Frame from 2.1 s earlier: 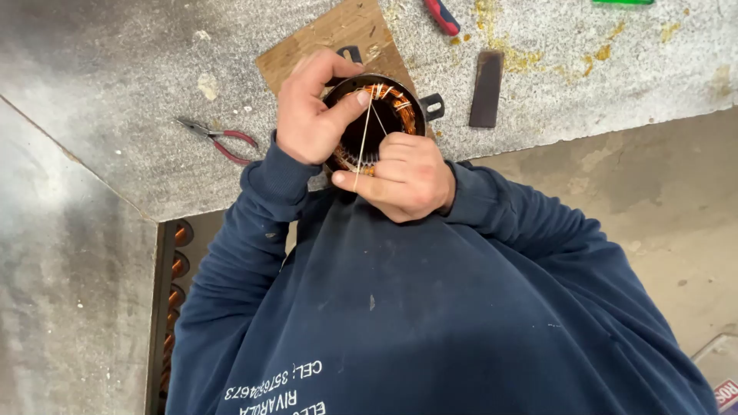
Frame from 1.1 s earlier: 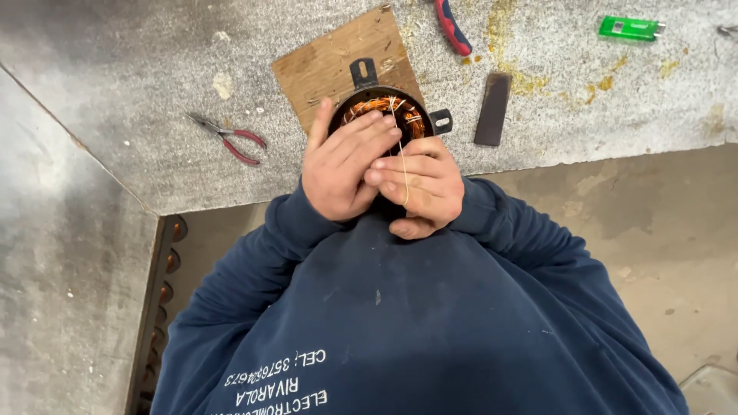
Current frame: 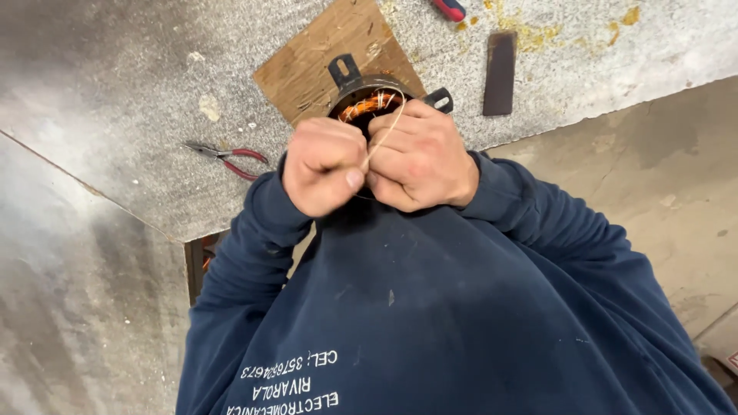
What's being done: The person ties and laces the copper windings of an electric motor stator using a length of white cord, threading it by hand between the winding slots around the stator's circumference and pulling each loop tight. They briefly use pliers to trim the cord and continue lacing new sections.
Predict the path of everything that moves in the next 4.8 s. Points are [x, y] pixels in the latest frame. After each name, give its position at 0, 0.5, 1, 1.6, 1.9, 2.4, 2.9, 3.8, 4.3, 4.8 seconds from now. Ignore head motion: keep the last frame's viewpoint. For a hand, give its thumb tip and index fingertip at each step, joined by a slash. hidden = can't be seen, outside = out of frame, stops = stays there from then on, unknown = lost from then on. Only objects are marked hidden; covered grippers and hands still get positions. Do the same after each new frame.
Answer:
black motor stator with copper windings: [375, 121] [372, 119] [371, 116] [371, 133] [358, 140] [365, 148] [362, 146] stops
white lacing cord: [386, 133] [385, 140] [382, 150] [339, 129] [321, 95] [323, 66] [359, 76] [324, 61] [333, 67] [333, 74]
left hand: [364, 175]/[347, 179] [363, 182]/[343, 185] [369, 200]/[342, 197] [351, 145]/[350, 126] [351, 114]/[331, 72] [361, 124]/[345, 96] [353, 117]/[334, 94] stops
right hand: [370, 171]/[377, 165] [376, 177]/[388, 170] [379, 181]/[395, 171] [384, 167]/[394, 162] [353, 124]/[365, 130] [341, 51]/[363, 82] [408, 64]/[395, 51] [365, 110]/[373, 105] [378, 109]/[365, 98] [366, 88]/[366, 81]

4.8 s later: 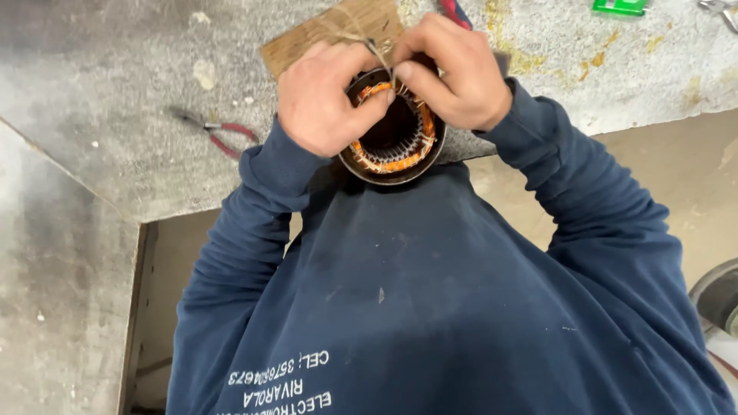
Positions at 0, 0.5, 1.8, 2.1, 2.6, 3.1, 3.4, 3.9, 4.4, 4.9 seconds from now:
black motor stator with copper windings: [391, 124] [387, 128] [391, 126] [391, 124] [390, 123] [406, 111] [407, 112] [406, 104] [409, 94] [409, 95]
white lacing cord: [375, 48] [375, 52] [399, 115] [417, 134] [388, 142] [410, 124] [414, 131] [410, 119] [390, 140] [409, 141]
left hand: [388, 95]/[375, 70] [384, 97]/[370, 73] [386, 94]/[368, 71] [386, 93]/[370, 67] [389, 90]/[370, 67] [385, 117]/[380, 96] [411, 155]/[419, 127] [420, 179]/[409, 176] [411, 193]/[375, 183] [433, 206]/[401, 198]
right hand: [406, 68]/[408, 61] [399, 91]/[414, 90] [403, 165]/[412, 163] [427, 185]/[423, 175] [375, 204]/[367, 190] [397, 168]/[395, 156] [413, 184]/[408, 166] [399, 146]/[383, 107] [420, 158]/[423, 153] [400, 166]/[401, 144]

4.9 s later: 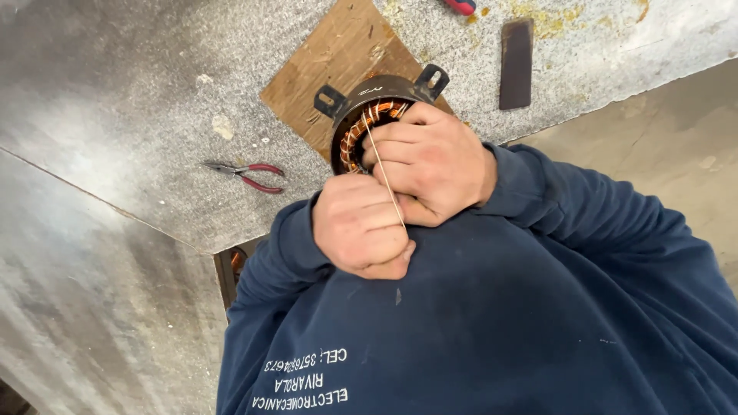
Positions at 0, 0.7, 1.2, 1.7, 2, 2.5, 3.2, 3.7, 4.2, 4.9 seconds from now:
black motor stator with copper windings: [381, 126] [377, 125] [381, 125] [350, 151] [362, 149] [342, 147] [331, 141] [328, 139] [328, 138] [330, 133]
white lacing cord: [385, 175] [365, 166] [378, 173] [368, 147] [394, 147] [388, 145] [385, 141] [390, 149] [394, 149] hidden
flat dark wedge tool: [515, 65] [515, 65] [515, 65] [527, 51] [572, 34] [449, 74] [416, 85] [391, 91] [386, 95] hidden
left hand: [416, 241]/[380, 239] [373, 219]/[341, 218] [402, 246]/[366, 244] [420, 242]/[380, 237] [440, 248]/[400, 235] [433, 242]/[398, 226] [429, 239]/[400, 220] [426, 239]/[399, 224] [427, 234]/[399, 217] [432, 237]/[402, 222]
right hand: [383, 200]/[381, 176] [383, 197]/[400, 186] [379, 193]/[364, 175] [511, 88]/[524, 17] [545, 45]/[586, 4] [428, 84]/[392, 62] [399, 113]/[379, 84] [402, 83]/[360, 80] [405, 86]/[364, 80] [387, 106]/[344, 101]

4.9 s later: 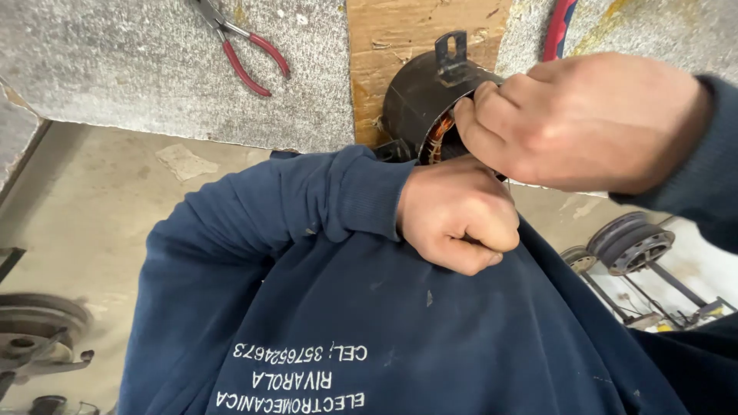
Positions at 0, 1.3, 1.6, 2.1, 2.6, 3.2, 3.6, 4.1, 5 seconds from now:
black motor stator with copper windings: [450, 115] [496, 165] [488, 163] [478, 163] [463, 148] [460, 151] [456, 150] [453, 151] [453, 156]
white lacing cord: hidden [493, 176] [498, 113] [487, 101] [462, 62] [493, 94] [490, 102] [483, 95] [495, 99]
left hand: [495, 261]/[465, 234] [521, 212]/[474, 204] [508, 134]/[447, 150] [492, 165]/[496, 138] [463, 118]/[470, 89] [463, 114]/[461, 82] [462, 112]/[461, 80] [460, 113]/[458, 82] [461, 122]/[469, 88]
right hand: [512, 129]/[473, 94] [465, 173]/[476, 161] [465, 172]/[475, 178] [497, 171]/[484, 171] [518, 83]/[495, 89] [526, 139]/[535, 131] [495, 130]/[499, 120] [497, 131]/[493, 122] [503, 134]/[501, 119]

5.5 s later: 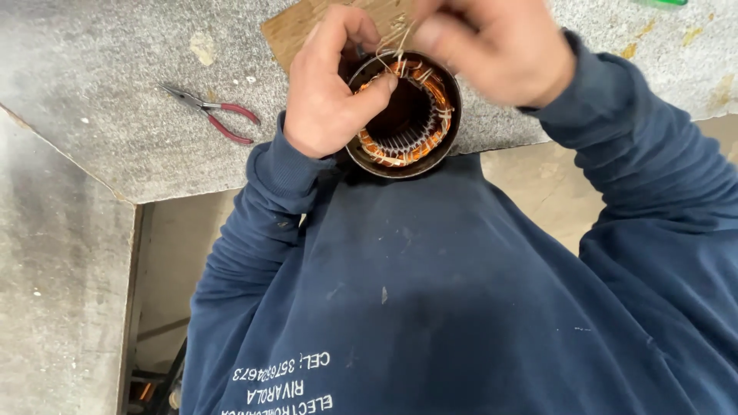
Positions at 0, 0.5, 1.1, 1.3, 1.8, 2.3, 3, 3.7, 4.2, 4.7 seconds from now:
white lacing cord: [395, 48] [399, 36] [413, 85] [407, 88] [375, 108] [420, 123] [361, 107] [414, 109] [391, 93] [381, 81]
left hand: [387, 79]/[365, 46] [386, 77]/[367, 39] [386, 81]/[368, 40] [386, 80]/[369, 41] [385, 76]/[366, 40] [385, 72]/[364, 38] [391, 71]/[372, 37] [408, 152]/[413, 139] [390, 145]/[388, 148] [399, 142]/[397, 143]
right hand: [433, 49]/[427, 44] [399, 68]/[416, 51] [410, 127]/[441, 103] [410, 113]/[428, 105] [393, 152]/[393, 116] [437, 204]/[408, 166] [388, 170]/[347, 143] [428, 154]/[407, 127] [402, 80]/[394, 67] [409, 80]/[421, 72]

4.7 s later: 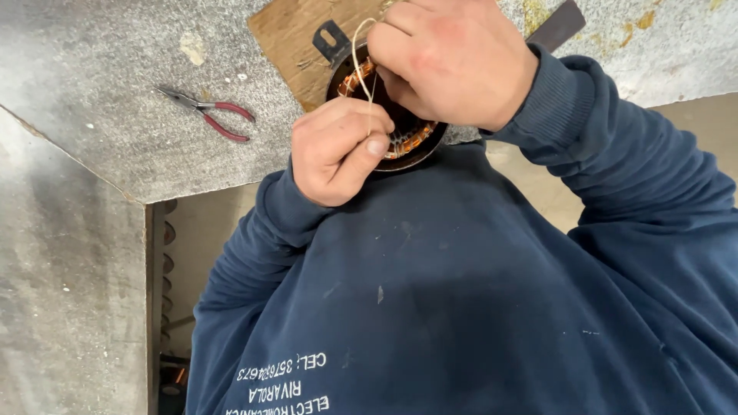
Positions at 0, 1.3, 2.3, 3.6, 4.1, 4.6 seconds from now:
black motor stator with copper windings: [386, 105] [387, 84] [399, 87] [389, 102] [387, 105] [383, 105]
white lacing cord: [361, 71] [402, 95] [427, 96] hidden [368, 24] [346, 15]
left hand: [383, 134]/[382, 136] [412, 160]/[387, 159] [400, 168]/[371, 169] [380, 66]/[362, 32] [381, 65]/[363, 32] [374, 65]/[359, 32]
right hand: [392, 68]/[403, 58] [381, 137]/[381, 116] [383, 143]/[386, 121] unknown

